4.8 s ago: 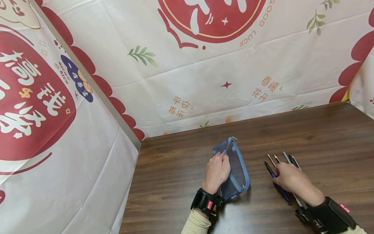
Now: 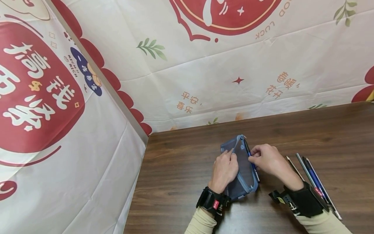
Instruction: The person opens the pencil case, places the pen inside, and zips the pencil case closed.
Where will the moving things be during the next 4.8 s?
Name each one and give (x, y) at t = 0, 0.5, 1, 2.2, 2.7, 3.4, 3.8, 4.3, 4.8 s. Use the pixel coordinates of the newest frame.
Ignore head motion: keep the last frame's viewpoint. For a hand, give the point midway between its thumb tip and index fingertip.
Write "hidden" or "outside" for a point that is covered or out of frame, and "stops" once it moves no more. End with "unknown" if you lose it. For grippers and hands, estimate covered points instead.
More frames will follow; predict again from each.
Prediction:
right hand: (255, 157) (254, 157) (252, 159) (251, 160) (251, 160) (257, 158) (267, 160) (277, 162) (288, 164)

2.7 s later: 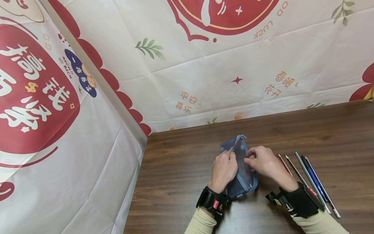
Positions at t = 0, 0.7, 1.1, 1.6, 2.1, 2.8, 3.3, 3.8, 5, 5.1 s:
red striped pencil: (290, 172) (290, 172) (290, 172) (290, 172) (290, 172) (290, 172) (290, 172) (307, 189) (313, 192) (313, 191)
right hand: (250, 159) (256, 158) (266, 159) (276, 161) (287, 164) (296, 169) (299, 174) stops

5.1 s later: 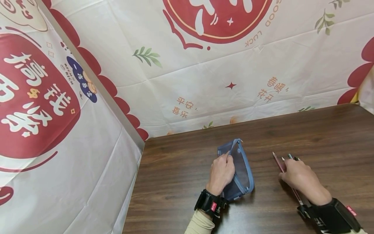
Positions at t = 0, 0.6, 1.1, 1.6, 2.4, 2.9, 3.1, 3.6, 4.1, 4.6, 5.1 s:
red striped pencil: (289, 179) (283, 177) (278, 175) (277, 173) (271, 170) (266, 170) (264, 170) (260, 170) (257, 171) (254, 172) (252, 171)
right hand: (291, 175) (285, 171) (280, 168) (278, 167) (273, 164) (268, 163) (266, 163) (262, 163) (258, 164) (256, 164) (254, 164)

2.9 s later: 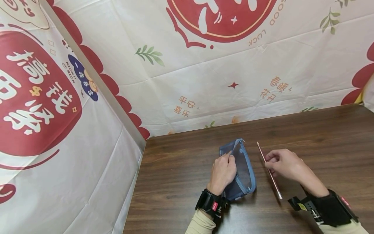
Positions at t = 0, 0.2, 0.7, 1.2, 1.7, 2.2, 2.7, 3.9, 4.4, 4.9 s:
red striped pencil: (269, 170) (268, 170) (263, 171) (260, 172) (258, 172) (256, 172) (253, 170) (249, 167) (247, 167) (245, 167)
right hand: (271, 163) (269, 164) (264, 164) (261, 164) (258, 165) (256, 165) (255, 163) (251, 159) stops

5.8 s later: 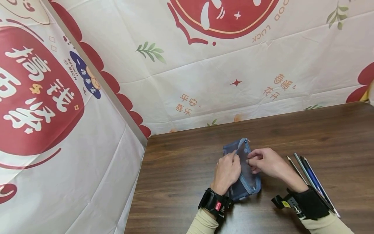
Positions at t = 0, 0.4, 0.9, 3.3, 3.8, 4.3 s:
right hand: (253, 160) (258, 161) (269, 163) unknown

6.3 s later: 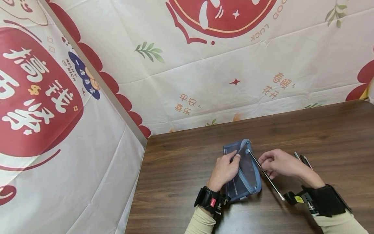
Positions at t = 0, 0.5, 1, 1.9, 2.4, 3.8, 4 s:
black striped pencil: (266, 175) (260, 171) (259, 170) (254, 169) (252, 169) hidden hidden
left hand: (245, 151) (246, 151) (245, 151) (244, 151) (245, 152) (245, 158) (243, 159)
right hand: (266, 165) (260, 163) (258, 162) (254, 160) (253, 158) stops

